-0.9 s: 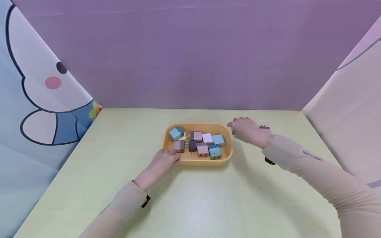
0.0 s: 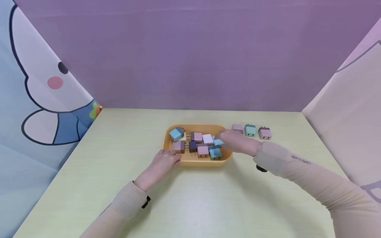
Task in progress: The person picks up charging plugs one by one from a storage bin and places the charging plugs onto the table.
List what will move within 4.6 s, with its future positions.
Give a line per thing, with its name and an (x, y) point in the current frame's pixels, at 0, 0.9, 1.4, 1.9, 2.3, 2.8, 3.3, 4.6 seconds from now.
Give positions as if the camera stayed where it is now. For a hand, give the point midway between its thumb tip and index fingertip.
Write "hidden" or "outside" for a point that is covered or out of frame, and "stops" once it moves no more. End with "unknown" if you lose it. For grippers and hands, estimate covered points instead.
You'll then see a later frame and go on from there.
blue dual-port charging plug: (215, 153) (215, 153) (214, 153) (213, 153) (213, 153) (214, 151) (219, 141) (255, 123)
right hand: (217, 144) (211, 152) (211, 153) (211, 154) (212, 154) (212, 151) (217, 143) (255, 125)

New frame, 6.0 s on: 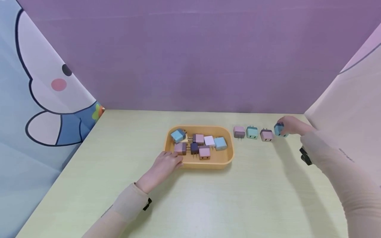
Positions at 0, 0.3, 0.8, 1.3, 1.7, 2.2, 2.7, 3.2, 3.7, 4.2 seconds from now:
blue dual-port charging plug: (280, 130) (281, 132) (281, 135) (280, 136) stops
right hand: (279, 130) (280, 132) (280, 134) (280, 135) (280, 138) (280, 137) (281, 135) (277, 132) (263, 129) (249, 129)

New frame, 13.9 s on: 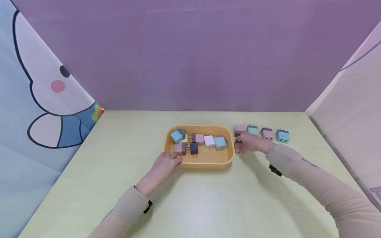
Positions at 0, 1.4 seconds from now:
right hand: (238, 150) (231, 131)

